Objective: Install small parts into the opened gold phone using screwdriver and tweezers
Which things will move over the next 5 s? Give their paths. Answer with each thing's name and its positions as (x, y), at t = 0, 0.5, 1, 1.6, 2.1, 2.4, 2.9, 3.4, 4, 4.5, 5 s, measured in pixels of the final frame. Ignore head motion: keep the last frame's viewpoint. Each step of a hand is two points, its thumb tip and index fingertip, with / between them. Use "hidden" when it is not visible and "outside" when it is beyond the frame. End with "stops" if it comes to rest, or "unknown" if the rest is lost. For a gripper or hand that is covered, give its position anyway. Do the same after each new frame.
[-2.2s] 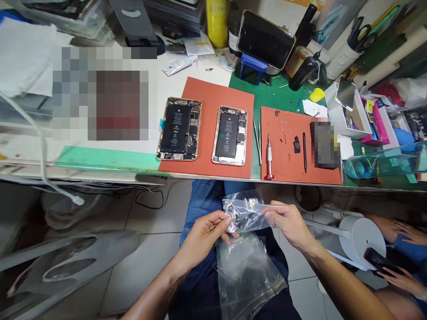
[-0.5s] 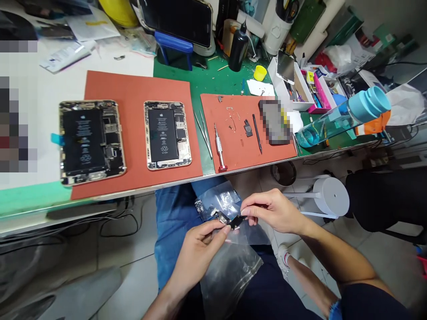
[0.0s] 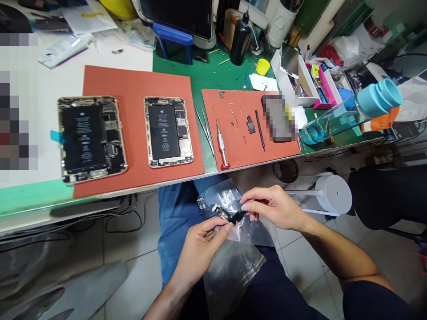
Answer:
black charging port flex cable: (229, 215) (230, 215) (230, 215) (237, 184) (242, 156) stops
small clear plastic pouch: (248, 227) (247, 226) (245, 228) (239, 221) (238, 218) (238, 224) (245, 225) (233, 227) (238, 204) (237, 210) (252, 199)
left hand: (233, 225)/(231, 228) (232, 225)/(231, 228) (231, 225)/(232, 228) (228, 224)/(231, 223) (220, 226)/(223, 222) (218, 225)/(221, 217) (221, 226)/(225, 209) (223, 221)/(227, 214) (227, 218)/(227, 200) (234, 207)/(229, 193) (207, 196)/(205, 189)
right hand: (242, 207)/(240, 209) (242, 206)/(242, 210) (241, 207)/(241, 211) (251, 179)/(250, 183) (256, 171)/(254, 173) (246, 218)/(245, 207) (244, 215)/(252, 221) (237, 222)/(246, 228) (245, 209)/(245, 211) (248, 221)/(249, 219) (253, 196)/(253, 184)

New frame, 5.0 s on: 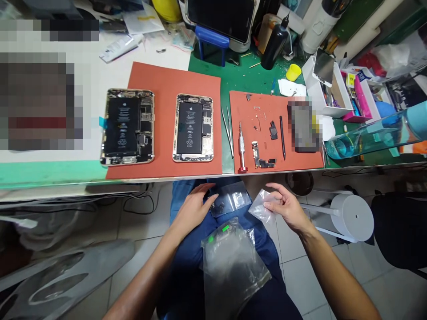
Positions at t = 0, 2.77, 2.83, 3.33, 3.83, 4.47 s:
small clear plastic pouch: (263, 206) (238, 216) (238, 222) (238, 218) outside outside
small clear bags of spare parts: (230, 200) (227, 208) (224, 216) (231, 226) (235, 234) (241, 243)
right hand: (264, 204)/(265, 191) (232, 218)/(243, 215) (236, 228)/(251, 222) (234, 223)/(235, 206) (306, 314)/outside outside

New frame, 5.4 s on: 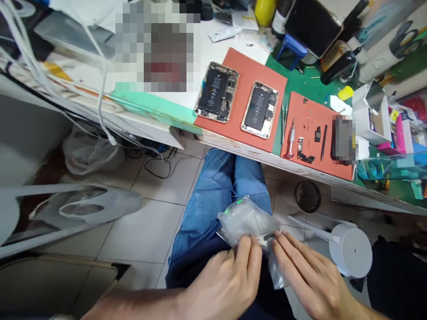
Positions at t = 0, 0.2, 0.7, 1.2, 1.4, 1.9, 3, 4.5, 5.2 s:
large clear bag marked 6P: (247, 226) (247, 227) (245, 223) (265, 194) (266, 194) (266, 194) (247, 177) (243, 175) (249, 185)
small clear bags of spare parts: (246, 227) (246, 227) (246, 227) (246, 227) (246, 227) (246, 227) (246, 227) (250, 225) (294, 204)
left hand: (243, 265)/(258, 242) (266, 266)/(269, 247) (280, 255)/(279, 240) (243, 194)/(244, 183) (251, 187)/(254, 187) (247, 180)/(255, 182) (224, 164)/(235, 160) (220, 161)/(232, 160) (228, 168)/(235, 163)
right hand: (293, 271)/(268, 249) (292, 275)/(267, 254) (283, 246)/(267, 230) (289, 193)/(282, 187) (292, 195)/(284, 190) (278, 191)/(273, 191) (283, 222)/(280, 213) (259, 236)/(249, 224) (309, 205)/(306, 219)

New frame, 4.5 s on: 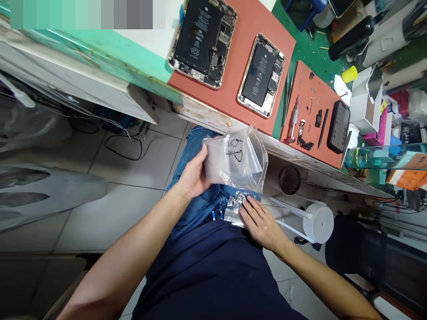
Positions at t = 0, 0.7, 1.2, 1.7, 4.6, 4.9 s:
large clear bag marked 6P: (236, 160) (239, 171) (251, 172) (249, 179) hidden hidden
small clear bags of spare parts: (239, 210) (294, 192) hidden hidden hidden hidden
left hand: (208, 142)/(221, 141) (219, 150)/(225, 146) (222, 154)/(231, 150) (231, 164)/(237, 155) (254, 132)/(279, 109) (285, 168)/(306, 157)
right hand: (248, 221)/(239, 210) (308, 194)/(302, 207) (280, 178)/(273, 181) (256, 180)/(255, 186) (323, 146)/(310, 150) (306, 139)/(298, 150)

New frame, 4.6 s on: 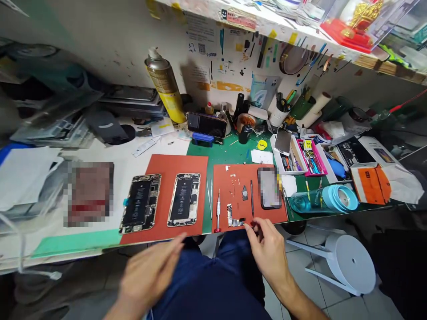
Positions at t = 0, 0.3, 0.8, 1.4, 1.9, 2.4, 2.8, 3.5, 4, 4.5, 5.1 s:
black charging port flex cable: (234, 220) (233, 222) (220, 239) (179, 251) (183, 251) (186, 249) (187, 250) (189, 238) (208, 241) (225, 244) (221, 276)
left hand: (178, 255)/(181, 242) (217, 266)/(227, 251) (218, 237)/(218, 247) (171, 263)/(191, 256) (178, 252)/(189, 255) (185, 257)/(194, 244) (185, 256)/(194, 247) (180, 240)/(188, 238) unknown
right hand: (249, 225)/(249, 224) (239, 218)/(241, 226) (232, 242)/(233, 241) (207, 278)/(191, 266) (207, 267)/(196, 263) (190, 257)/(185, 251) (196, 254)/(187, 251) (227, 236)/(226, 239) (295, 223)/(296, 224) (289, 225)/(292, 226) (220, 266)/(224, 281)

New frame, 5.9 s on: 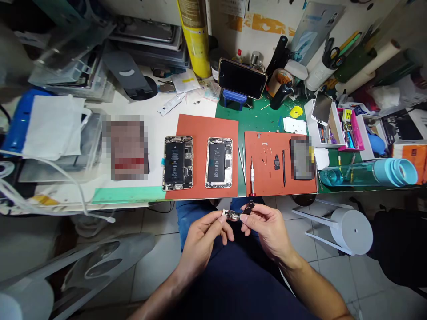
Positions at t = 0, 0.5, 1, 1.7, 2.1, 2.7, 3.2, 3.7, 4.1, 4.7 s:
black charging port flex cable: (237, 213) (230, 206) (219, 195) (220, 193) (221, 192) (221, 202) (214, 220) (318, 282) (337, 252) (337, 236)
left hand: (228, 215)/(233, 220) (220, 207)/(224, 213) (216, 197)/(218, 204) (217, 194)/(217, 202) (213, 194)/(215, 189) (218, 201)/(220, 202) (207, 205)/(209, 203) (347, 214)/(340, 211) (351, 211)/(342, 209) (341, 212)/(329, 217)
right hand: (240, 217)/(239, 210) (236, 205)/(235, 203) (221, 193)/(226, 190) (223, 185)/(226, 187) (221, 189)/(224, 192) (221, 204)/(221, 205) (217, 222)/(223, 219) (332, 279)/(325, 276) (350, 255)/(337, 251) (346, 238)/(340, 239)

